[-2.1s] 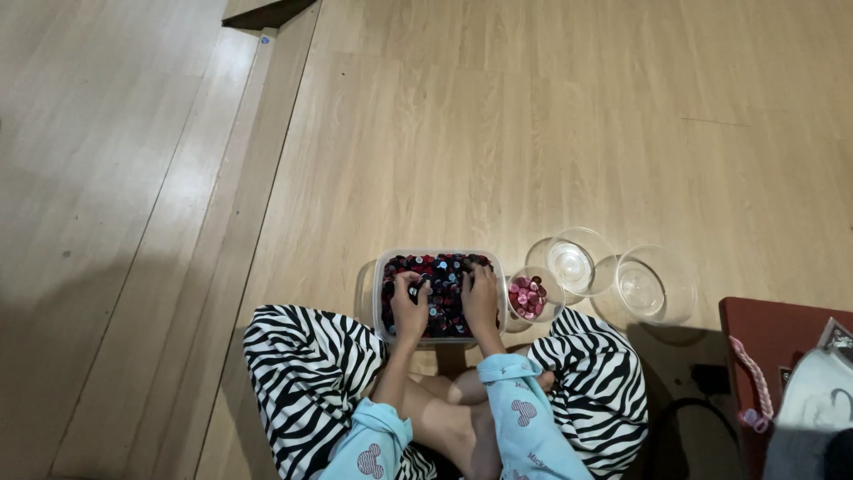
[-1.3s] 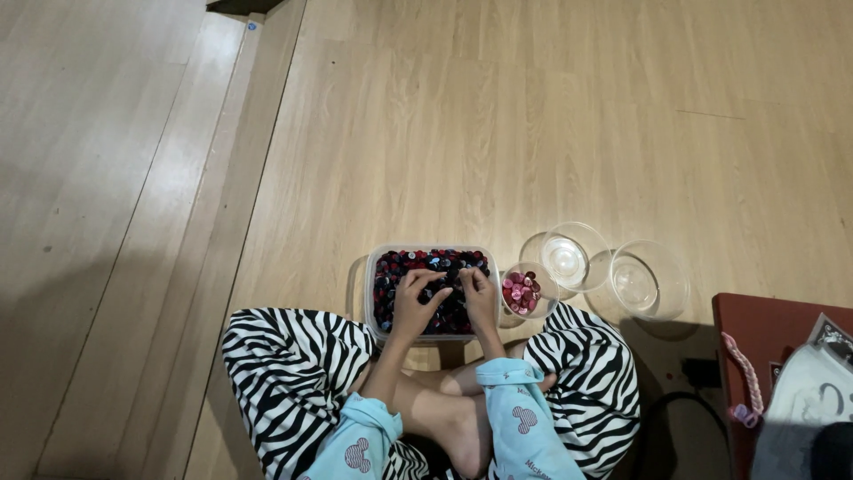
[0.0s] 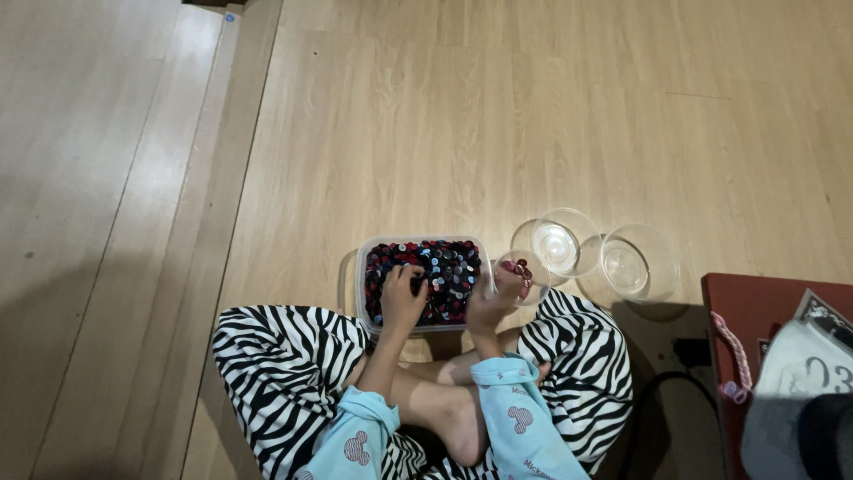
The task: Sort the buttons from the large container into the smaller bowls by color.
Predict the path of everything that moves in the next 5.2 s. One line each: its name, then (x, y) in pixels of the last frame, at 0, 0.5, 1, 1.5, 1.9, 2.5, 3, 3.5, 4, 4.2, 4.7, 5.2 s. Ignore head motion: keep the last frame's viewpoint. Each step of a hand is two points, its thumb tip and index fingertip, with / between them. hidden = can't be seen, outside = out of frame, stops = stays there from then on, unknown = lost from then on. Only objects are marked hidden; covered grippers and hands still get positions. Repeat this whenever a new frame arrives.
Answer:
handful of dark mixed buttons: hidden hidden hidden hidden hidden (413, 278) (409, 281) (405, 278) (416, 264) (421, 261) hidden hidden
left hand: (425, 281)/(422, 274) (412, 279)/(402, 266) (426, 281)/(415, 261) (399, 262)/(399, 256) (400, 283)/(391, 265) (435, 288)/(392, 261) (424, 290)/(399, 258) (420, 286)/(411, 261) (417, 283)/(425, 253) (419, 277)/(432, 251) (421, 283)/(427, 261) (417, 293)/(408, 285)
right hand: (481, 264)/(492, 267) (443, 271)/(454, 257) (452, 274)/(443, 264) (469, 265)/(456, 263) (455, 275)/(450, 271) (433, 302)/(463, 257) (432, 300)/(441, 270) (445, 296)/(446, 266) (437, 283)/(429, 255) (441, 277)/(431, 252) (451, 271)/(442, 259) (446, 300)/(448, 296)

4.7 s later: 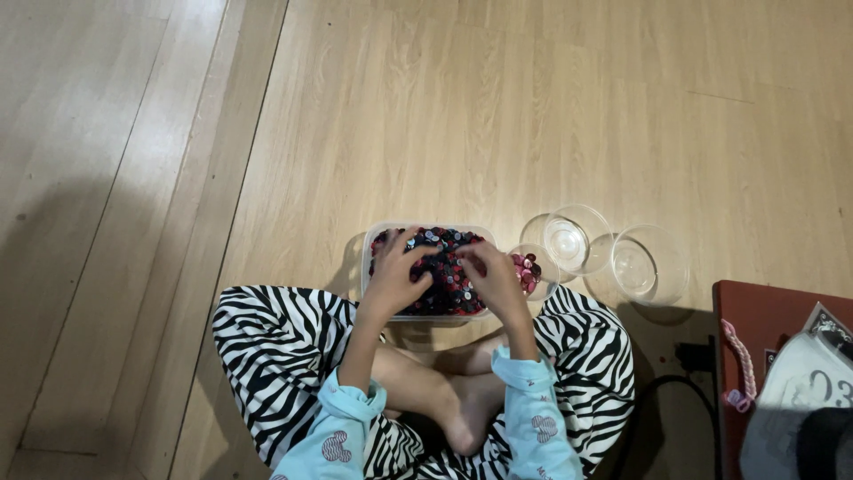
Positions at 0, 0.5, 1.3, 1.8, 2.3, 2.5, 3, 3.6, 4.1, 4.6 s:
pink button: hidden (452, 291) (508, 272) hidden hidden hidden hidden hidden hidden hidden
pink button: hidden hidden hidden hidden hidden hidden hidden (463, 272) (469, 268) (506, 264)
left hand: (430, 277)/(437, 254) (423, 285)/(414, 276) (432, 279)/(430, 277) (432, 279)/(431, 282) (415, 268)/(415, 262) (401, 268)/(402, 255) (413, 265)/(412, 263) (416, 269)/(418, 265) (395, 271)/(401, 254) (398, 277)/(399, 260)
right hand: (461, 265)/(453, 253) (451, 294)/(453, 289) (496, 268)/(501, 260) (442, 284)/(439, 276) (446, 278)/(451, 281) (497, 272)/(495, 280) (470, 273)/(476, 281) (461, 274)/(465, 274) (465, 268)/(470, 268) (486, 267)/(487, 259)

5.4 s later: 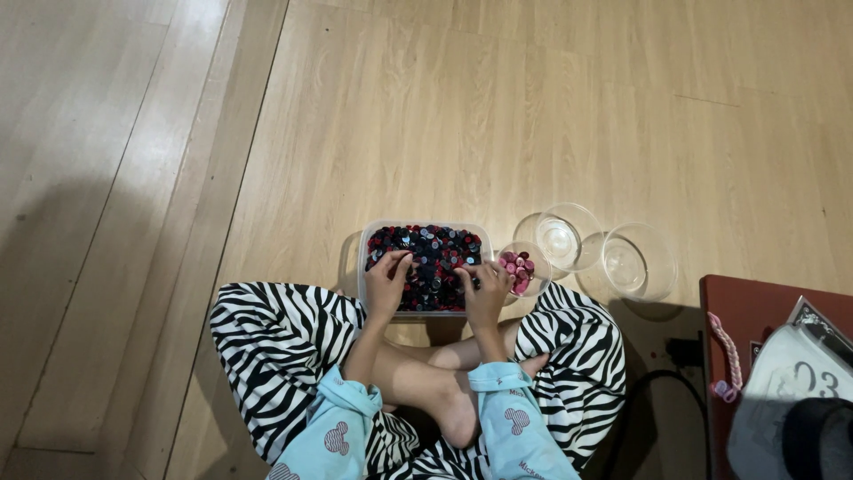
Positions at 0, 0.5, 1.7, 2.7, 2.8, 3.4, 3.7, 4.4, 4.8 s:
pink button: hidden hidden hidden hidden hidden hidden (432, 273) (514, 272) hidden
left hand: (408, 256)/(411, 254) (386, 266)/(392, 241) (428, 275)/(423, 277) (394, 281)/(386, 263) (396, 278)/(392, 265) (421, 266)/(429, 263) (419, 273)/(430, 261) (402, 275)/(406, 254) (408, 279)/(396, 257)
right hand: (455, 270)/(464, 272) (498, 261)/(507, 266) (437, 284)/(441, 269) (503, 274)/(485, 290) (499, 274)/(481, 290) (452, 275)/(448, 267) (438, 284)/(438, 274) (517, 272)/(514, 278) (458, 269)/(465, 263)

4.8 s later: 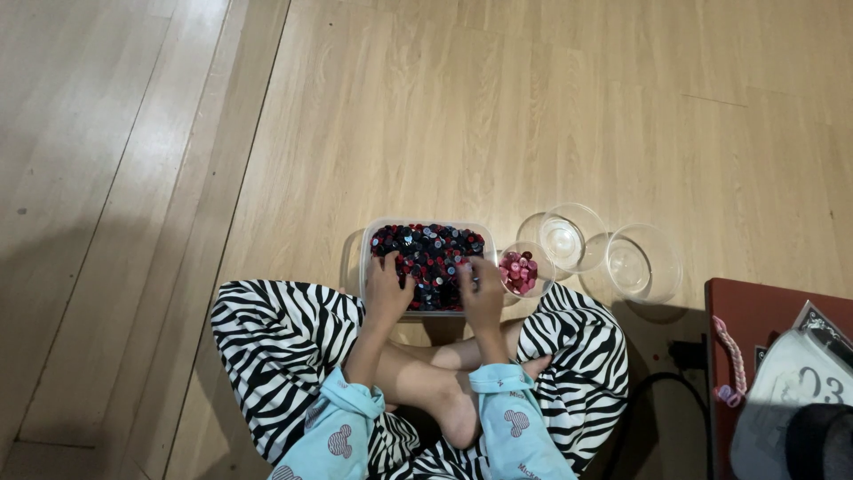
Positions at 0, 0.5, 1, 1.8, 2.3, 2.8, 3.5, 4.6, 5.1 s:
left hand: (409, 275)/(397, 253) (426, 292)/(399, 258) (421, 272)/(415, 240) (398, 281)/(406, 248) (429, 289)/(412, 257) (388, 268)/(391, 244) (412, 275)/(401, 249) (417, 259)/(416, 250) (425, 260)/(428, 253)
right hand: (460, 267)/(467, 260) (431, 292)/(447, 264) (453, 271)/(453, 257) (492, 264)/(494, 268) (439, 267)/(455, 248) (410, 308)/(393, 288) (454, 273)/(462, 255) (450, 275)/(454, 261) (442, 274)/(444, 260)

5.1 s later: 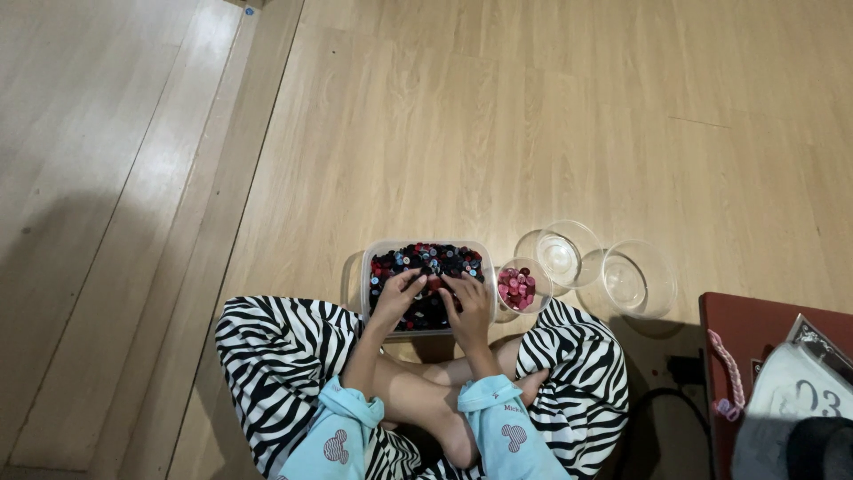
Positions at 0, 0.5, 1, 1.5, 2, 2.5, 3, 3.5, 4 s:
left hand: (423, 277)/(426, 270) (399, 272)/(406, 262) (415, 282)/(403, 267) (412, 286)/(405, 278) (399, 271)/(398, 264) (388, 279)/(389, 249) (421, 296)/(429, 285) (397, 276)/(395, 258) (401, 280)/(398, 263)
right hand: (440, 290)/(442, 276) (470, 283)/(469, 289) (519, 276)/(518, 302) (463, 289)/(473, 286) (484, 280)/(490, 280) (496, 284)/(496, 275) (468, 287)/(466, 276) (431, 303)/(421, 282) (421, 312)/(434, 288)

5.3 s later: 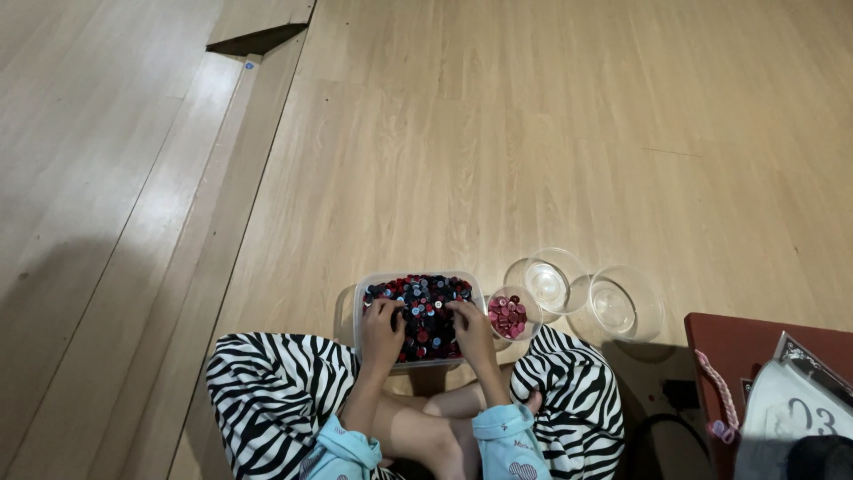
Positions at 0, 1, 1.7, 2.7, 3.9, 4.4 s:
left hand: (399, 317)/(403, 307) (429, 326)/(435, 310) (412, 325)/(412, 319) (395, 309)/(393, 301) (404, 339)/(401, 331) (405, 335)/(406, 332)
right hand: (457, 313)/(444, 307) (446, 323)/(446, 322) (438, 319)/(444, 316) (457, 319)/(461, 307) (418, 342)/(424, 338) (439, 318)/(442, 322)

